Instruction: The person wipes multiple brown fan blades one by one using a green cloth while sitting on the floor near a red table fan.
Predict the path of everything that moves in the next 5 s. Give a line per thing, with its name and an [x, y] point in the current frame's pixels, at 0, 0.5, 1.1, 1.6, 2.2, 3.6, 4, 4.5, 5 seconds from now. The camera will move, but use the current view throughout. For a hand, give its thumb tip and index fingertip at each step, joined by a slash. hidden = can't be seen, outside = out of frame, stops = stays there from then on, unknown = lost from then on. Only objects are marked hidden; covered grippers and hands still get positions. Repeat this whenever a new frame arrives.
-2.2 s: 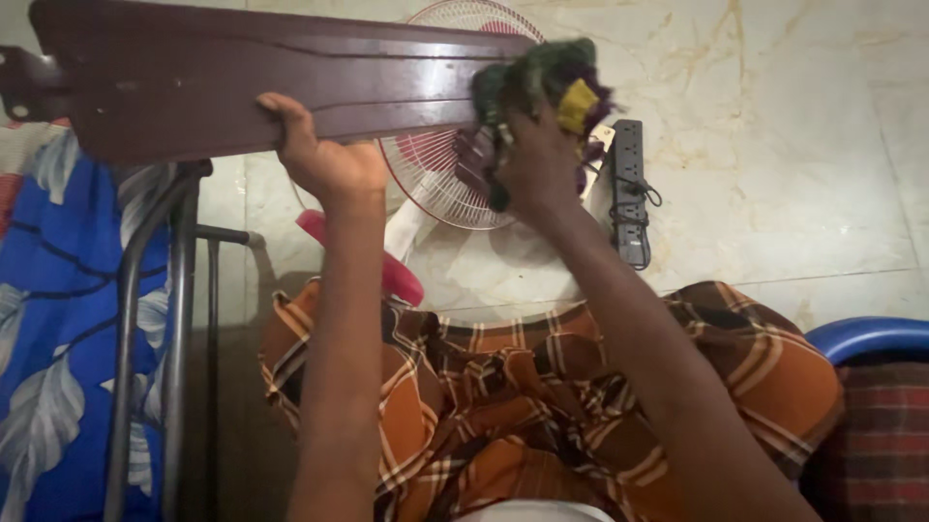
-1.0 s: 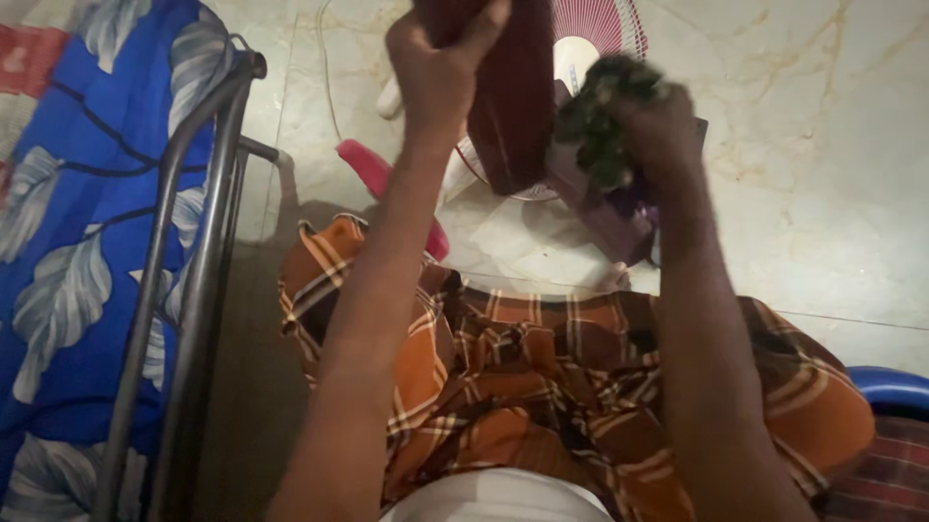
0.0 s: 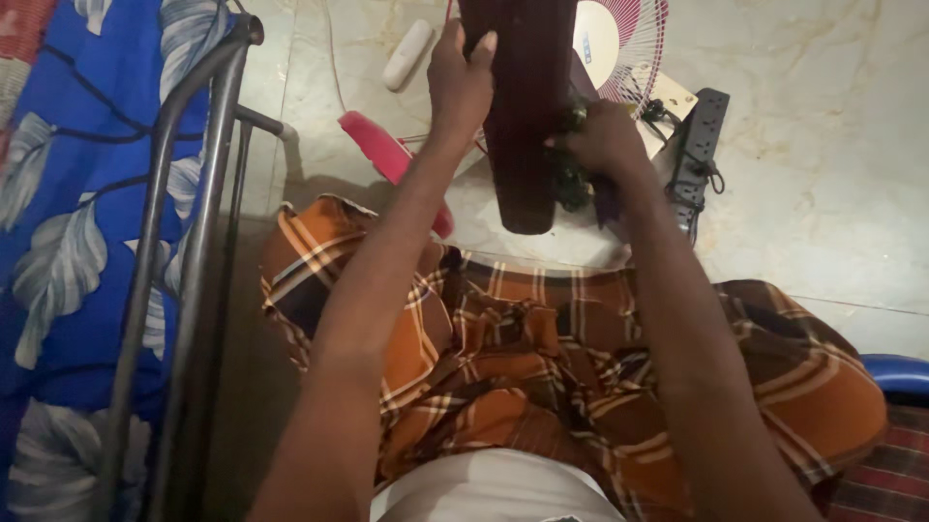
brown fan blade: [525, 80] [487, 124] [480, 146] [466, 163] [458, 181] [461, 192] stops
brown fan blade: [606, 192] [606, 192] [606, 192] [606, 192] [606, 192] [597, 160] [596, 120] [440, 56] [503, 22]
green patterned cloth: [578, 160] [590, 72] [536, 133] [520, 164] [589, 109] [696, 100] [747, 85] [714, 55] [561, 55]
left hand: [494, 33]/[471, 16] [467, 72]/[458, 64] [463, 78]/[454, 66] [434, 91]/[422, 94] [440, 105]/[430, 94] [571, 183]/[560, 183] [540, 93]/[540, 96] outside [468, 28]/[485, 9]
right hand: [556, 139]/[564, 111] [594, 58]/[601, 46] [538, 119]/[551, 86] [517, 154]/[518, 122] [592, 103]/[599, 93] [717, 71]/[722, 59] [814, 35]/[804, 28] [772, 14]/[769, 1] [522, 126]/[572, 58]

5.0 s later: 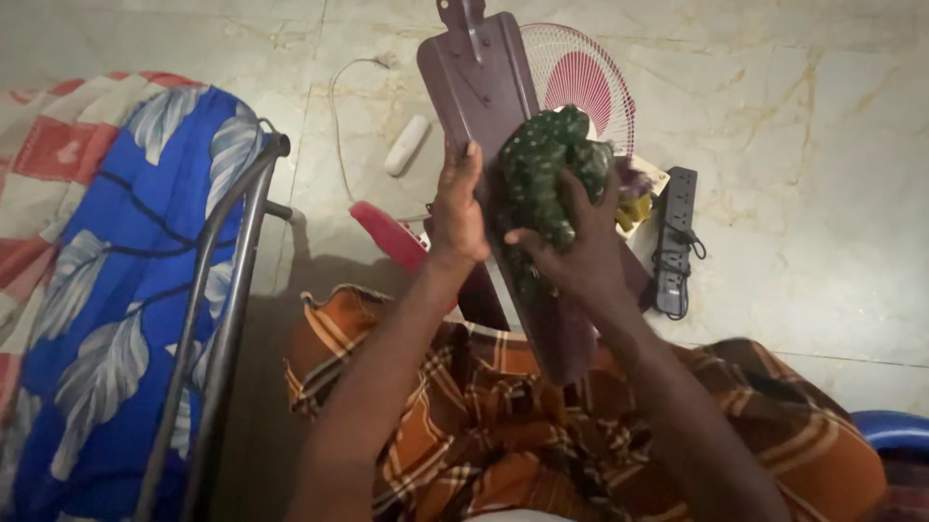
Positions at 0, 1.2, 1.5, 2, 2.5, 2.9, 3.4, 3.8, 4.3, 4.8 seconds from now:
brown fan blade: [505, 181] [373, 237] [322, 170] [340, 117] [433, 161] [340, 97] [356, 129] [311, 103] [361, 102] [340, 113]
green patterned cloth: [552, 174] [526, 179] [503, 206] [504, 173] [527, 117] [490, 197] [484, 173] [493, 215] [486, 180] [482, 185]
left hand: [470, 150]/[484, 132] [470, 165]/[524, 165] [455, 163]/[517, 167] [446, 141]/[509, 141] [478, 155]/[519, 140] [439, 126]/[474, 125] [464, 159]/[467, 130] [375, 102]/[412, 86] [408, 136]/[455, 121] [389, 113]/[448, 90]
right hand: [520, 231]/[561, 176] [515, 220]/[526, 195] [490, 249]/[492, 212] [502, 227]/[519, 169] [504, 170]/[525, 131] [483, 266]/[495, 214] [474, 218]/[480, 174] [500, 277]/[503, 245] [487, 244]/[480, 199] [481, 304]/[484, 200]

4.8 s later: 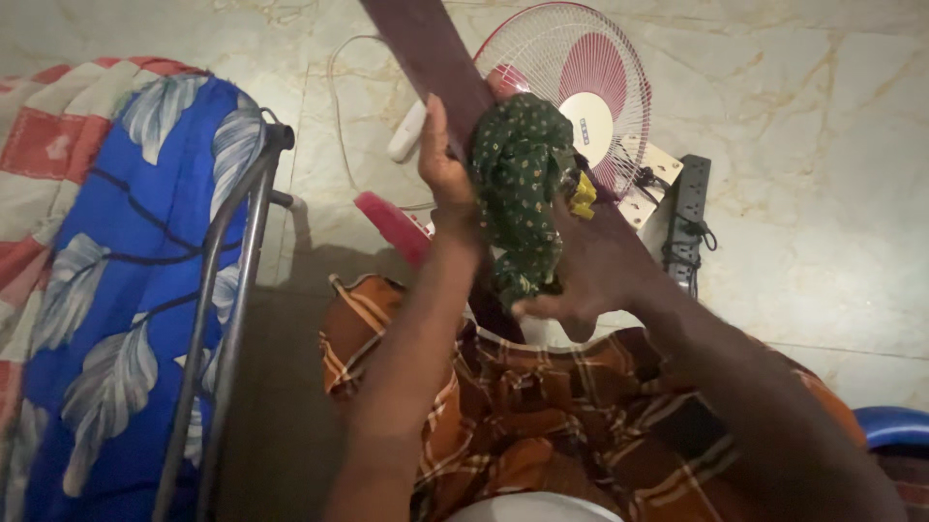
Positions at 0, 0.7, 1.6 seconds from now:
brown fan blade: [472, 119] [520, 142] [551, 150]
green patterned cloth: [520, 177] [538, 130] [571, 119]
left hand: [425, 99]/[490, 74] [457, 117]/[537, 95] [569, 173]/[555, 124]
right hand: [517, 302]/[520, 192] [522, 188]/[524, 139] [558, 165]/[551, 154]

